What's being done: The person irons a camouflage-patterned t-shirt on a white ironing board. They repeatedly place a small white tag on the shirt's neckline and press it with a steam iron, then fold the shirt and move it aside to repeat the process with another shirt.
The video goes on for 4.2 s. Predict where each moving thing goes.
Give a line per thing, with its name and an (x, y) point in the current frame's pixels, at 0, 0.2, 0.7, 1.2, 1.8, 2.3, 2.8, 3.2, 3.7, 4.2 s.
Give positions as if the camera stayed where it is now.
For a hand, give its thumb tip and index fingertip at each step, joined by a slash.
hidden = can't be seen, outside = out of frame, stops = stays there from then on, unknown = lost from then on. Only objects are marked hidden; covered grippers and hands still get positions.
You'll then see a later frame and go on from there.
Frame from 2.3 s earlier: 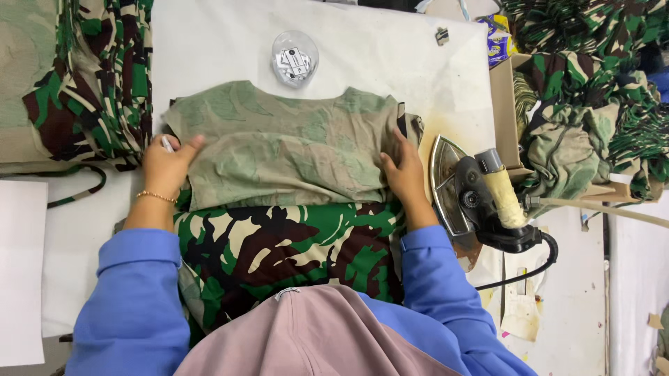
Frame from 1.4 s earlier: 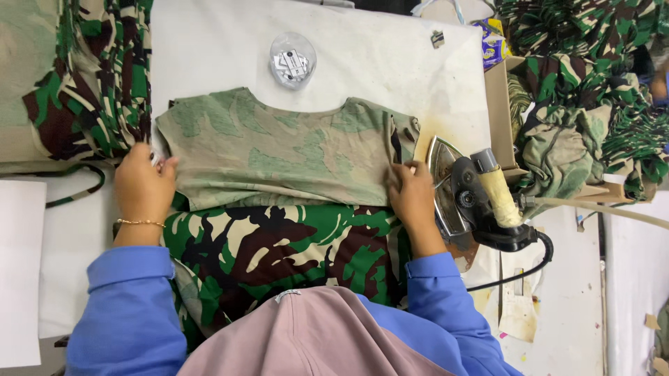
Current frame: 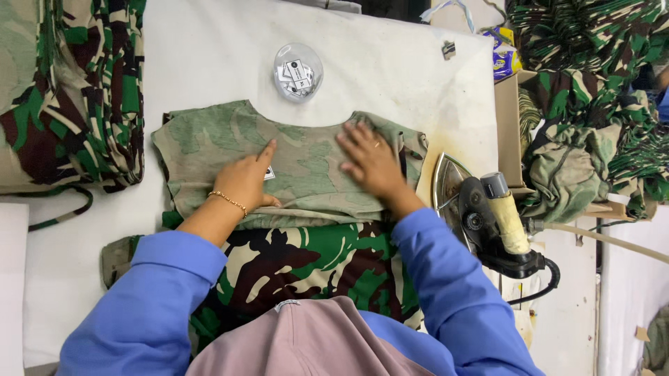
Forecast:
small stack of white labels: (269, 173) (268, 173) (273, 161) (275, 163) (241, 182) (277, 278) (290, 309) (268, 226) (279, 151) (282, 155)
white size label: hidden hidden hidden hidden hidden hidden (302, 295) (320, 208) (299, 154) (299, 153)
left hand: (276, 206)/(273, 142) (276, 210)/(270, 142) (288, 180)/(274, 135) (287, 180)/(276, 148) (258, 216)/(231, 149) (283, 279)/(312, 251) (308, 292)/(325, 265) (285, 234)/(285, 227) (288, 167)/(286, 146) (287, 163)/(287, 148)
right hand: (337, 165)/(335, 134) (361, 126)/(370, 100) (360, 126)/(362, 122) (338, 151)/(338, 148) (337, 215)/(348, 156) (339, 255)/(335, 237) (312, 293)/(318, 289) (334, 210)/(334, 207) (305, 166)/(307, 144) (310, 165)/(308, 146)

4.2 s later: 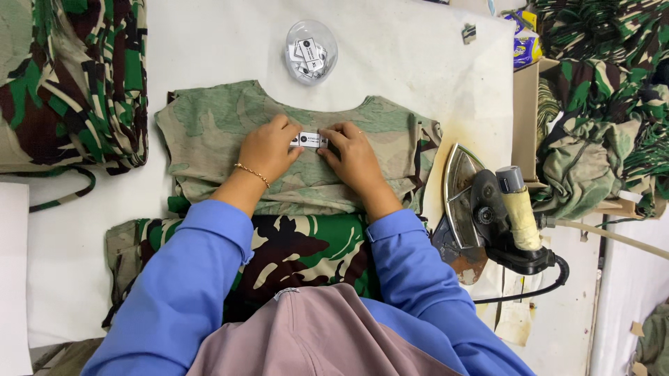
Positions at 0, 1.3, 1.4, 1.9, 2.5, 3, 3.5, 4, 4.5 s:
steam iron with taped handle: (494, 215) (474, 197) (435, 184) (299, 130) (484, 197) (499, 213) stops
camouflage t-shirt panel: (301, 253) (301, 253) (301, 253) (301, 253) (301, 253) (301, 253) (289, 268) (289, 260) (291, 267)
small stack of white labels: (294, 141) (213, 181) (218, 179) (225, 185) (234, 188) (258, 269) (229, 348) (221, 261) (220, 278)
left hand: (299, 150)/(298, 134) (226, 181)/(238, 165) (228, 179)/(239, 164) (232, 183)/(244, 170) (237, 188)/(250, 176) (284, 266)/(270, 248) (240, 351)/(240, 346) (235, 259)/(225, 258) (237, 269)/(227, 271)
right hand: (322, 153)/(321, 133) (466, 177)/(490, 165) (423, 169)/(449, 145) (258, 100)/(287, 73) (480, 159)/(505, 155) (358, 273)/(361, 249) (328, 322)/(337, 317) (355, 311)/(348, 298) (369, 327)/(371, 322)

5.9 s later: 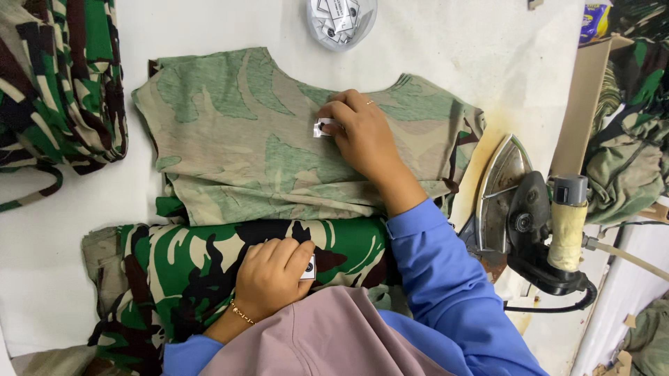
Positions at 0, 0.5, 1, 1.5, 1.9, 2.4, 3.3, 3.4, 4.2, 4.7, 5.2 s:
camouflage t-shirt panel: (293, 261) (293, 261) (293, 261) (309, 266) (306, 277) (310, 209) (310, 138) (309, 138) (310, 142) (313, 144) (315, 143)
small stack of white labels: (308, 267) (309, 266) (308, 264) (301, 285) (199, 345) (162, 232) (177, 133) (173, 134) (264, 111) (262, 118) (259, 107)
left hand: (302, 263)/(309, 247) (306, 261)/(309, 245) (313, 258)/(311, 246) (323, 281)/(320, 270) (194, 347)/(190, 352) (202, 237)/(187, 221) (212, 144)/(168, 108) (204, 144)/(162, 112) (273, 115)/(260, 72) (273, 120)/(261, 81) (273, 114)/(266, 72)
right hand: (329, 125)/(323, 116) (331, 122)/(323, 118) (348, 137)/(382, 77) (342, 327)/(349, 319) (421, 333)/(412, 319) (429, 254)/(450, 217) (428, 159)/(447, 130) (440, 165)/(450, 140) (356, 149)/(353, 129) (419, 99)/(424, 98) (387, 127)/(405, 88)

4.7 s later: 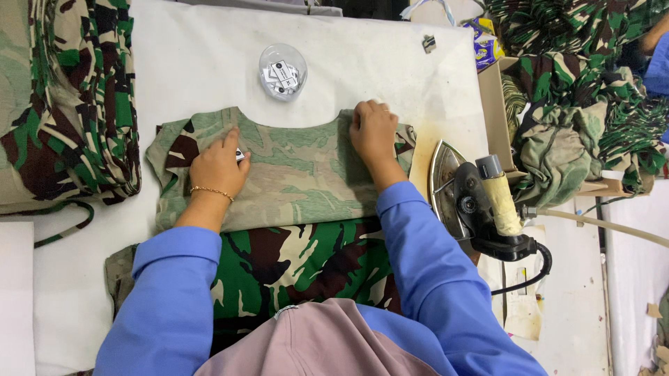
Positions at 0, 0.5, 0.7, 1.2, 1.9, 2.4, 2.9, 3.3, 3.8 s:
small stack of white labels: (239, 156) (236, 149) (241, 176) (256, 271) (315, 317) (309, 307) (270, 321) (264, 285) (267, 158)
white size label: hidden hidden hidden hidden (313, 300) (337, 298) (298, 314) (298, 280) (289, 159)
left hand: (248, 156)/(236, 130) (247, 151)/(240, 125) (202, 130)/(192, 99) (260, 267)/(286, 234) (316, 318)/(330, 279) (337, 298)/(331, 293) (292, 317)/(294, 307) (285, 285)/(287, 274) (279, 172)/(274, 145)
right hand: (356, 125)/(358, 123) (333, 146)/(340, 117) (333, 147)/(341, 118) (355, 157)/(359, 134) (318, 307)/(318, 300) (363, 346)/(360, 333) (311, 321)/(314, 316) (308, 282)/(312, 274) (301, 154)/(304, 149)

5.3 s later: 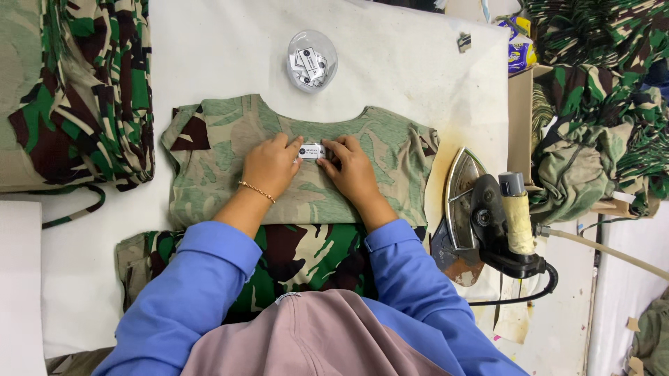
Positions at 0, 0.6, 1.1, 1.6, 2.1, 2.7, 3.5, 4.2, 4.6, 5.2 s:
steam iron with taped handle: (493, 216) (489, 217) (366, 176) (367, 181) (489, 225) (491, 218) stops
camouflage t-shirt panel: (300, 260) (300, 260) (300, 260) (300, 260) (300, 260) (300, 260) (295, 279) (304, 282) (297, 284) (313, 283)
small stack of white labels: hidden (227, 267) (235, 288) (242, 291) (248, 287) (242, 325) (276, 325) (236, 367) (228, 364) (280, 332)
left hand: (298, 162)/(300, 143) (230, 260)/(240, 242) (236, 275)/(243, 262) (244, 276)/(251, 258) (247, 275)/(252, 261) (257, 309)/(265, 298) (286, 330)/(288, 321) (254, 352)/(263, 353) (235, 368)/(236, 361) (280, 332)/(283, 331)
right hand: (321, 160)/(324, 141) (502, 187)/(502, 193) (355, 174)/(377, 150) (339, 165)/(368, 144) (506, 188)/(517, 193) (307, 328)/(315, 321) (339, 335)/(343, 328) (375, 303)/(377, 303) (371, 333)/(376, 324) (395, 338)/(395, 324)

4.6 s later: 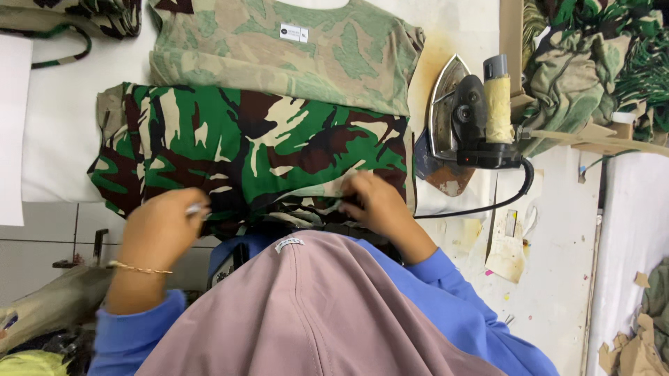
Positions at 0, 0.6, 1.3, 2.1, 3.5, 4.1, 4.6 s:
camouflage t-shirt panel: (272, 160) (287, 155) (284, 108) (284, 62) (283, 37) stops
small stack of white labels: (194, 209) (249, 187) (196, 68) outside hidden hidden (268, 99)
left hand: (201, 214)/(203, 210) (249, 189)/(251, 185) (210, 72)/(203, 72) outside (275, 75)/(281, 49) (274, 73)/(279, 47) (262, 83)/(284, 67)
right hand: (343, 208)/(347, 194) (365, 206)/(364, 189) (359, 86)/(362, 84) (370, 19)/(374, 18) (324, 59)/(337, 32) (324, 40)/(329, 11) (285, 87)/(285, 68)

